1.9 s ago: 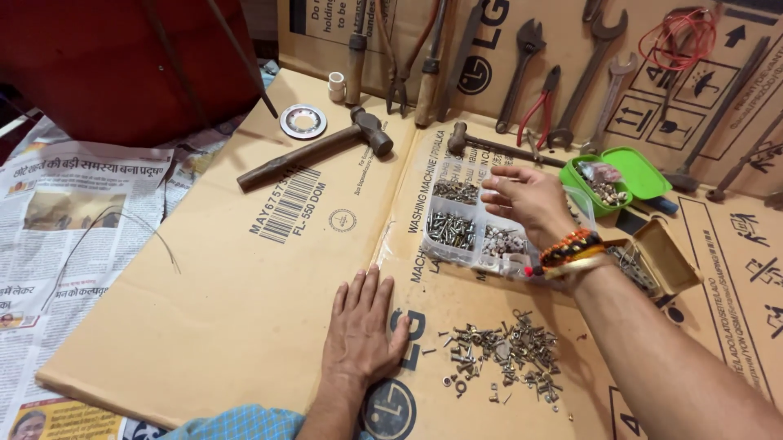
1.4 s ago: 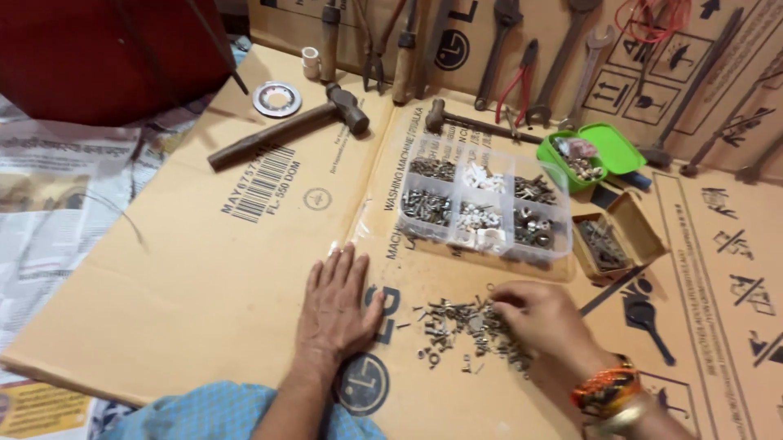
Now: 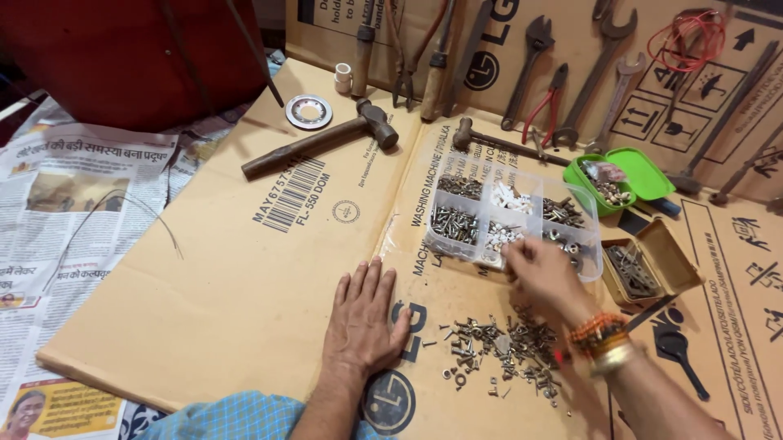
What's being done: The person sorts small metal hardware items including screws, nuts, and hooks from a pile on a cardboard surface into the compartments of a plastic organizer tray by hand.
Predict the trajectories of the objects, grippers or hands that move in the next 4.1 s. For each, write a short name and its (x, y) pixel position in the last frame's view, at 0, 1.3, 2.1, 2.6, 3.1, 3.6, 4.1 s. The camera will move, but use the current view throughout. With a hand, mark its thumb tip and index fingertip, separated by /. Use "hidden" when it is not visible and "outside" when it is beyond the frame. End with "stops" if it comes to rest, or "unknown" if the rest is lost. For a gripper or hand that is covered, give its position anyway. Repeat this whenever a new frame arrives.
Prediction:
small metal fastener: hidden (505, 344) (624, 188) (589, 164) hidden hidden hidden
right hand: (507, 252)/(509, 267) (511, 342)/(516, 338) (630, 186)/(634, 189) (596, 169)/(589, 163) (571, 330)/(566, 318) (550, 324)/(548, 317) (554, 330)/(557, 331)

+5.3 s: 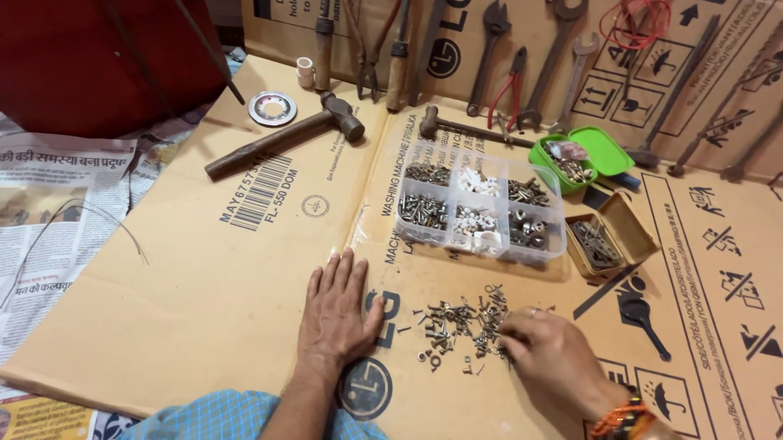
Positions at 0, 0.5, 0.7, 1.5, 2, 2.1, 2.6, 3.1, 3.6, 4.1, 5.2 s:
small metal hook: hidden hidden (474, 312) (478, 307) (482, 303) (486, 300) (578, 152) hidden hidden hidden hidden
right hand: (498, 338)/(497, 323) (478, 320)/(473, 304) (484, 316)/(484, 302) (487, 316)/(480, 305) (492, 302)/(482, 301) (495, 299)/(488, 297) (578, 156)/(584, 154) (556, 164)/(555, 151) (562, 166)/(562, 148) (509, 266)/(501, 254) (532, 211)/(530, 215)

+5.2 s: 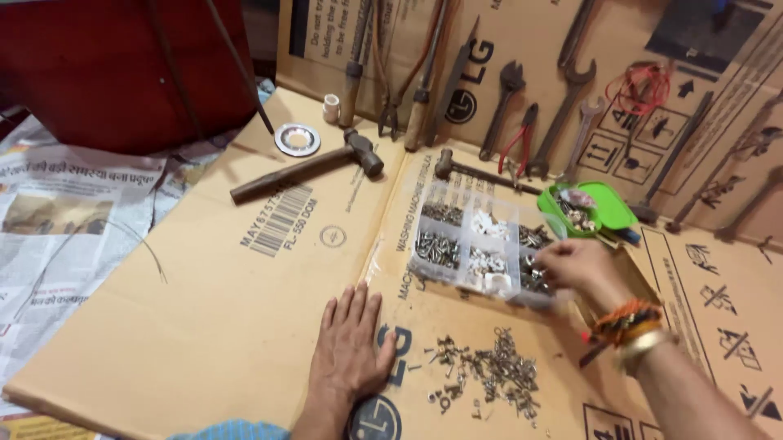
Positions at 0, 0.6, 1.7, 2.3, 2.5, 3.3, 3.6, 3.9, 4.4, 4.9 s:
small metal screw: hidden hidden (518, 344) (482, 207) hidden hidden hidden hidden hidden hidden
small metal screw: hidden hidden hidden hidden hidden hidden hidden (512, 345) (463, 215) hidden
right hand: (540, 259)/(538, 262) (559, 335)/(560, 333) (526, 348)/(522, 339) (487, 208)/(484, 204) (518, 273)/(516, 274) (525, 369)/(520, 361) (514, 368)/(513, 363) (514, 352)/(517, 352) (466, 218)/(464, 214) (512, 373)/(511, 368)

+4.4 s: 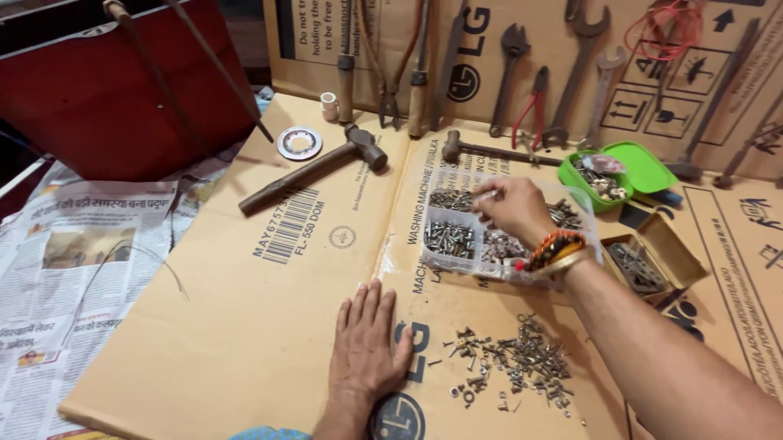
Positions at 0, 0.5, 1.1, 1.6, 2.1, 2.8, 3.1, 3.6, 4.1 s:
small white plastic piece: hidden hidden hidden (506, 333) (508, 338) (474, 178) hidden hidden hidden
right hand: (478, 203)/(475, 200) (541, 363)/(541, 356) (501, 347)/(500, 345) (527, 317)/(523, 312) (514, 338)/(513, 331) (473, 186)/(474, 180) (522, 224)/(519, 219) (453, 188)/(445, 187) (456, 189)/(446, 189)

